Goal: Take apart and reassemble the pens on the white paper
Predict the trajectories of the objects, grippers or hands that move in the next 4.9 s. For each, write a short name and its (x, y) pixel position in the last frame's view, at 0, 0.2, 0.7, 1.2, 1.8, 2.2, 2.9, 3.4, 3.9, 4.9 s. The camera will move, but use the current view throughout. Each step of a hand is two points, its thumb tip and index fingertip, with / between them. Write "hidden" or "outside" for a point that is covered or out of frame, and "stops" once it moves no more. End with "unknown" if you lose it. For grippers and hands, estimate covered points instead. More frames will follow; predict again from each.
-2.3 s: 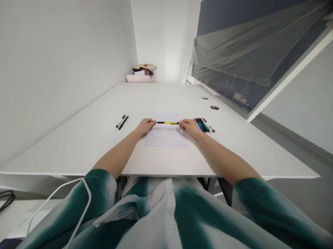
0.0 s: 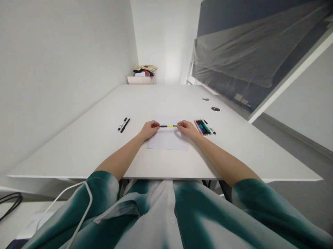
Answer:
black and yellow pen barrel: (170, 126) (172, 127) (173, 129) (172, 130) (173, 130) (175, 131) (174, 130) (175, 131) (175, 131) (178, 130)
small silver pen tip cone: (159, 126) (161, 126) hidden hidden (164, 127) (164, 128) (165, 129) (165, 129) (163, 129) (162, 133)
left hand: (160, 128)/(159, 127) (161, 128)/(162, 127) (163, 127)/(164, 130) (164, 125)/(161, 132) (163, 129)/(165, 128) (164, 128)/(163, 132) (164, 131)/(165, 130) (164, 129)/(164, 133) (163, 128)/(163, 134) (156, 134)/(157, 136)
right hand: (177, 127)/(176, 125) (177, 129)/(173, 128) (175, 128)/(175, 134) (173, 128)/(174, 135) (173, 130)/(172, 132) (173, 132)/(172, 131) (173, 132)/(171, 130) (173, 133)/(172, 132) (173, 133)/(173, 130) (176, 132)/(175, 130)

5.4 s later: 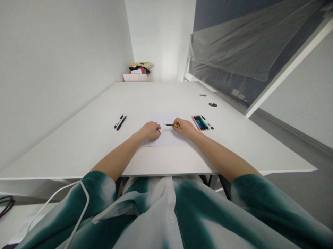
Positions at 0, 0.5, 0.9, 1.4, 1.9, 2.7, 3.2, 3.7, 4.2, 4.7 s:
black and yellow pen barrel: (175, 126) (174, 126) (183, 121) (173, 123) (171, 127) stops
thin pen ink refill: (165, 124) (164, 125) (161, 121) (169, 132) (169, 132) (172, 129) stops
left hand: (159, 133)/(161, 131) (162, 126)/(163, 127) (155, 122)/(156, 123) (162, 132)/(163, 133) (162, 132)/(163, 133) (163, 132)/(164, 133) (164, 133)/(165, 133) (151, 125)/(151, 122) stops
right hand: (174, 128)/(174, 126) (173, 128)/(172, 126) (184, 123)/(181, 121) (177, 125)/(171, 124) (174, 127)/(171, 126) (174, 128)/(173, 130) (171, 129)/(170, 130) (178, 124)/(177, 123) stops

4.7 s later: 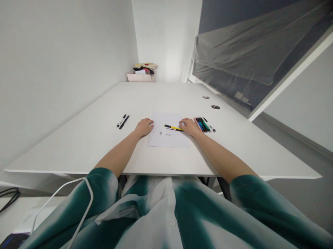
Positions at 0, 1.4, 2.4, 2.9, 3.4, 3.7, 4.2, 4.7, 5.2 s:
left hand: (152, 125)/(153, 123) (162, 128)/(162, 128) (164, 130)/(165, 131) (163, 130)/(164, 131) (163, 130)/(163, 130) (165, 130)/(165, 131) (165, 132)/(164, 129) (163, 129)/(164, 129) (165, 129)/(165, 128)
right hand: (180, 125)/(179, 124) (174, 128)/(172, 129) (174, 128)/(172, 130) stops

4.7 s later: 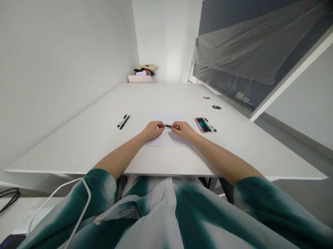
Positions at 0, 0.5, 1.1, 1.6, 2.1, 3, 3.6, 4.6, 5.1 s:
black and yellow pen barrel: (174, 127) (174, 127) (174, 127) (174, 127) (174, 127) (173, 127) (180, 125) (175, 127) (174, 126)
thin pen ink refill: (172, 129) (171, 128) (170, 127) (169, 127) (168, 129) (163, 127) (160, 125) (164, 126) (164, 124)
left hand: (164, 129)/(165, 129) (165, 128)/(166, 128) (166, 129)/(167, 129) (167, 129)/(168, 127) (167, 131)/(167, 131) (159, 128)/(159, 129) (155, 127)/(156, 128) (164, 127)/(162, 128) (164, 122)/(161, 123)
right hand: (172, 129)/(170, 130) (172, 130)/(170, 130) (173, 130)/(170, 128) (174, 129)/(172, 129) (172, 131)/(169, 132) (174, 127)/(172, 127) (180, 126)/(177, 127) (175, 129)/(172, 128) (174, 128)/(172, 126)

